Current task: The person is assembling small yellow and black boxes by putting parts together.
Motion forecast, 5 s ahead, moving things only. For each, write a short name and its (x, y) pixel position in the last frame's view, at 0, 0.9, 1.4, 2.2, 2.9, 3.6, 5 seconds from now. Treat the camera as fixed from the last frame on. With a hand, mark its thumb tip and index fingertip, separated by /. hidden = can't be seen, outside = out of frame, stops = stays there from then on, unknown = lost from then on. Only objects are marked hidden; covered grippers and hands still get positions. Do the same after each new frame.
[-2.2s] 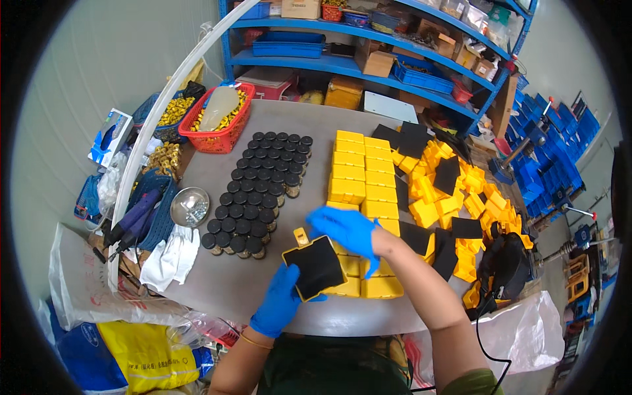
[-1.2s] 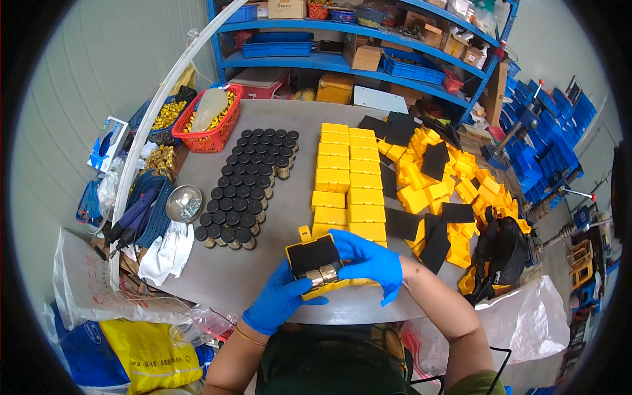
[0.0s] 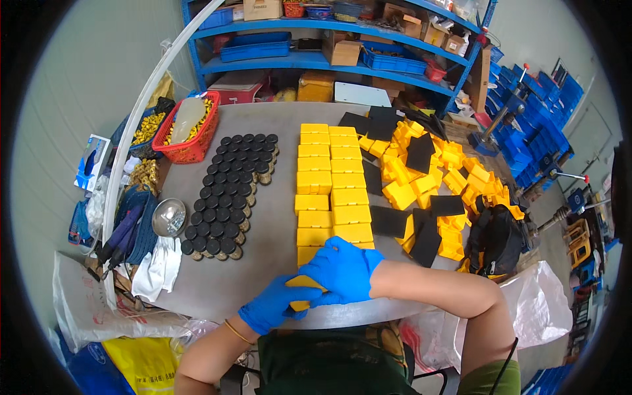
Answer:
yellow plastic case: (306, 289) (309, 198) (314, 195) stops
yellow plastic case: (399, 196) (399, 196) (405, 180) (309, 237) (312, 250) (277, 258) (315, 287)
black foam sheet: (388, 221) (388, 221) (388, 221) (338, 257) (327, 273) (280, 259) hidden
black-capped brass fitting: (264, 173) (264, 173) (264, 173) (264, 173) (264, 173) (264, 173) (315, 285)
left hand: (319, 291)/(320, 288) (286, 244)/(282, 219) (345, 250)/(357, 241) (329, 271)/(330, 248) (309, 260)/(323, 249) (270, 265)/(277, 246) (296, 283)/(311, 269)
right hand: (314, 302)/(304, 273) (320, 197)/(327, 181) (409, 187)/(418, 171) (358, 252)/(360, 242) (331, 264)/(323, 233) (270, 211)/(271, 206) (333, 299)/(315, 264)

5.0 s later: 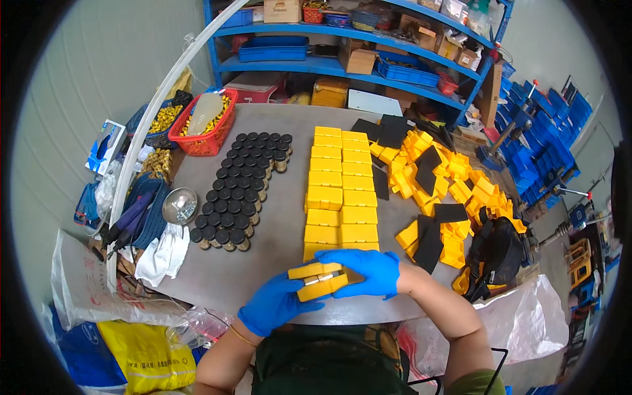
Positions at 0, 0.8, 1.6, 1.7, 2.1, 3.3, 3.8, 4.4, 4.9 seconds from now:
yellow plastic case: (319, 279) (310, 282) (322, 214) stops
yellow plastic case: hidden (401, 179) (401, 179) (399, 176) (342, 232) (335, 247) (323, 248) (287, 247) (284, 247)
black foam sheet: (429, 249) (429, 249) (429, 249) (429, 249) (426, 235) (331, 276) (324, 248) (290, 251) (286, 248)
black-capped brass fitting: (280, 161) (280, 161) (280, 161) (280, 161) (280, 161) (280, 161) (280, 161) (282, 160) (281, 178)
left hand: (301, 275)/(316, 264) (323, 289)/(323, 273) (313, 229)/(308, 205) (322, 234)/(315, 204) (335, 246)/(332, 222) (322, 254)/(327, 243) (315, 256)/(320, 231) (272, 248)/(286, 241) (284, 251)/(284, 241)
right hand: (336, 293)/(320, 257) (317, 292)/(306, 269) (400, 188)/(399, 176) (398, 185)/(398, 174) (416, 248)/(434, 217) (348, 257)/(349, 238) (328, 262)/(338, 221) (283, 165)/(283, 151) (284, 184)/(289, 172)

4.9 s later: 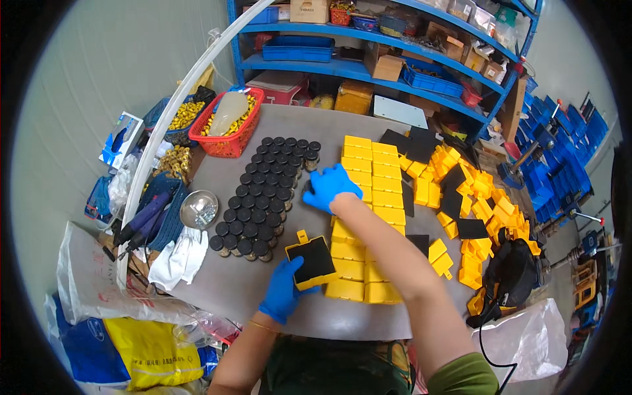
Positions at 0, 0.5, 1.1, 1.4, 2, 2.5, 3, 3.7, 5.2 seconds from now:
yellow plastic case: (310, 262) (337, 276) (349, 309) (348, 318) (332, 288) (351, 247) stops
yellow plastic case: (440, 258) (440, 258) (440, 258) (440, 258) (440, 258) (442, 258) (407, 276) (363, 254) (310, 246)
black foam sheet: (311, 262) (335, 264) hidden hidden hidden hidden hidden hidden hidden
black foam sheet: (419, 245) (419, 245) (419, 245) (419, 245) (419, 245) (419, 245) (419, 245) (368, 277) (312, 249)
black-capped brass fitting: (310, 188) (344, 285) (348, 307) hidden hidden hidden hidden hidden hidden
left hand: (309, 265)/(309, 253) (325, 282)/(330, 258) (326, 286)/(355, 295) (341, 308)/(352, 308) (343, 288)/(340, 268) (323, 260)/(318, 232) (392, 285)/(395, 257) (357, 279)/(359, 257) (295, 247)/(308, 240)
right hand: (312, 194)/(318, 181) (358, 286)/(356, 240) (367, 316)/(351, 281) (365, 325)/(341, 295) (336, 299)/(332, 271) (436, 272)/(448, 238) (430, 275)/(428, 245) (387, 271)/(391, 260) (312, 163)/(314, 151)

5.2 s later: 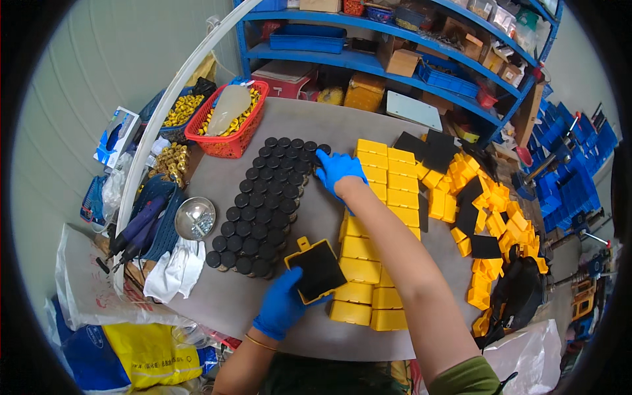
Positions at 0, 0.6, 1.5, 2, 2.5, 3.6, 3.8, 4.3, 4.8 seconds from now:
yellow plastic case: (315, 270) (327, 283) (358, 351) (339, 340) (350, 291) hidden hidden hidden hidden
yellow plastic case: hidden hidden hidden (493, 275) (493, 275) (354, 273) (337, 290) (352, 282) (352, 288)
black foam sheet: (486, 247) (486, 247) (486, 247) (486, 247) (486, 247) (442, 287) (370, 309) (358, 309) (355, 290)
black-capped brass fitting: (319, 162) (325, 293) hidden hidden hidden hidden hidden hidden hidden
left hand: (298, 269)/(312, 259) (319, 284)/(323, 261) (349, 337)/(368, 331) (353, 343)/(356, 320) (330, 304)/(324, 265) (358, 293)/(355, 276) (344, 297)/(352, 281) (348, 301)/(352, 283) (347, 287)/(353, 276)
right hand: (319, 170)/(321, 156) (344, 295)/(335, 270) (375, 355)/(360, 329) (341, 351)/(334, 322) (377, 284)/(387, 257) (434, 320)/(433, 291) (385, 330)/(383, 321) (376, 307)/(392, 303) (361, 304)/(371, 259)

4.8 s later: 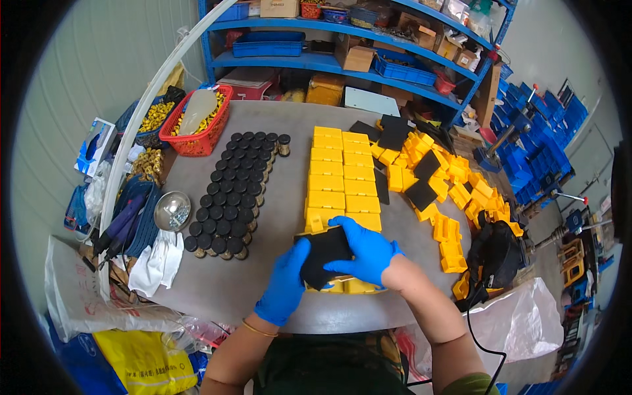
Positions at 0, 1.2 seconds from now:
yellow plastic case: (322, 257) (285, 241)
black foam sheet: (324, 257) (283, 237)
black-capped brass fitting: (284, 144) (282, 181)
left hand: (314, 251)/(320, 243) (271, 239)/(279, 231)
right hand: (330, 266)/(333, 222) (288, 185)/(292, 171)

